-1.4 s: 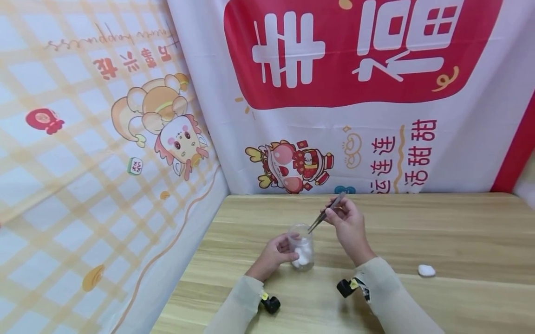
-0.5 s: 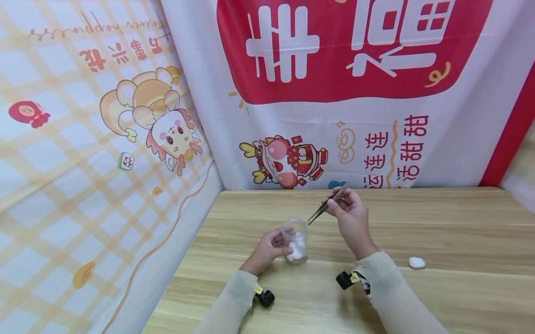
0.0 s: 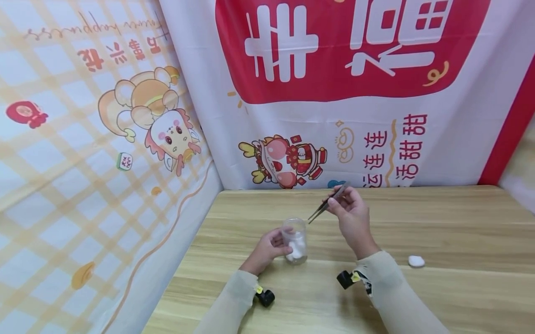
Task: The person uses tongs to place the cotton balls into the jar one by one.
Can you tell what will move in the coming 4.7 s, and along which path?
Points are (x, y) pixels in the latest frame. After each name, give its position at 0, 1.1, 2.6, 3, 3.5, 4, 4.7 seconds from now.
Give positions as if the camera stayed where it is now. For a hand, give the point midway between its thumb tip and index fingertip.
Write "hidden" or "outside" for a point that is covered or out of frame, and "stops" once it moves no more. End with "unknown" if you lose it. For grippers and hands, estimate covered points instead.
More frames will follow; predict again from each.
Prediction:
metal tweezers: (328, 203) (343, 203) (361, 209) (366, 210) (378, 212) (383, 214) (392, 216)
right hand: (327, 193) (339, 195) (357, 200) (360, 201) (372, 205) (378, 207) (386, 209)

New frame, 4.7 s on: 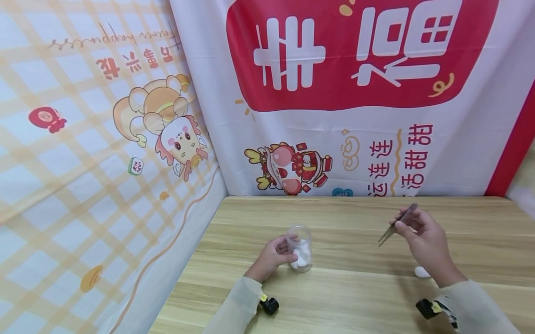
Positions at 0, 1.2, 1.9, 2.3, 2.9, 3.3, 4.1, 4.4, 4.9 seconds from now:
metal tweezers: (398, 224) (411, 229) (416, 232) (422, 235) (428, 240) (431, 242) (435, 246) stops
right hand: (392, 217) (405, 223) (410, 226) (416, 228) (423, 232) (425, 233) (427, 237) stops

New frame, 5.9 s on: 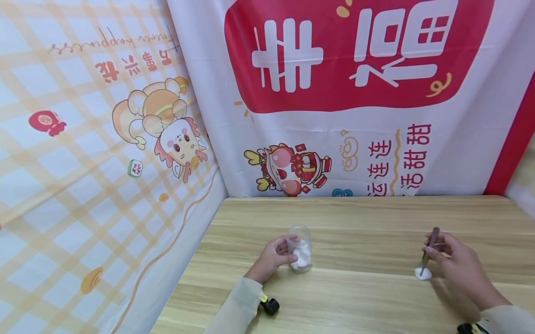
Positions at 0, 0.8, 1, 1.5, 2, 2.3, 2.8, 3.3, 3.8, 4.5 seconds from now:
metal tweezers: (430, 250) (430, 245) (429, 244) (427, 238) (427, 231) (425, 228) (420, 223) (408, 217) (398, 209) (382, 200)
white cotton ball: (423, 274) (422, 270) (422, 268) (420, 262) (419, 256) (417, 252) (410, 247) (399, 240) (389, 233) (373, 224)
right hand: (420, 241) (422, 236) (421, 235) (420, 228) (418, 222) (417, 218) (411, 214) (402, 208) (391, 202) (375, 193)

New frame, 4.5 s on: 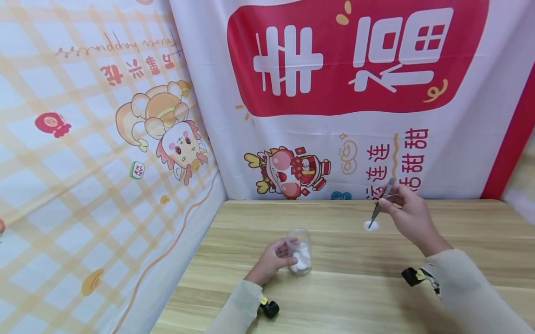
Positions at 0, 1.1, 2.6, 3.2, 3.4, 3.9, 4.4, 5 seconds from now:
metal tweezers: (381, 202) (357, 200) (328, 203) (321, 205) (318, 207) (316, 210) (313, 213) (314, 218)
white cotton ball: (372, 225) (347, 223) (319, 226) (311, 227) (309, 229) (306, 232) (303, 234) (303, 237)
right hand: (374, 195) (351, 193) (323, 195) (317, 198) (315, 199) (313, 203) (311, 205) (312, 209)

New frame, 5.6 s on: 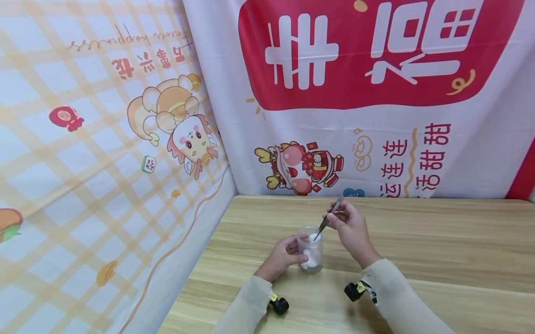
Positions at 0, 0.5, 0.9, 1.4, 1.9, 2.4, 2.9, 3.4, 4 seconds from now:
metal tweezers: (329, 218) (328, 218) (331, 217) (333, 217) (337, 215) (347, 217) (353, 216) (361, 218) (368, 220)
right hand: (325, 209) (324, 210) (328, 208) (330, 207) (335, 207) (344, 207) (349, 207) (357, 208) (363, 210)

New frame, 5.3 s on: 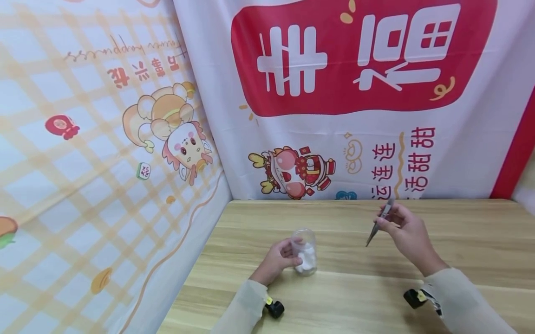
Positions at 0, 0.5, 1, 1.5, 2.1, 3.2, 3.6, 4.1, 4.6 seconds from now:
metal tweezers: (380, 222) (383, 223) (390, 224) (393, 227) (395, 233) (397, 238) (398, 240) (398, 246) (397, 247)
right hand: (372, 214) (377, 215) (383, 216) (386, 218) (387, 222) (389, 228) (389, 232) stops

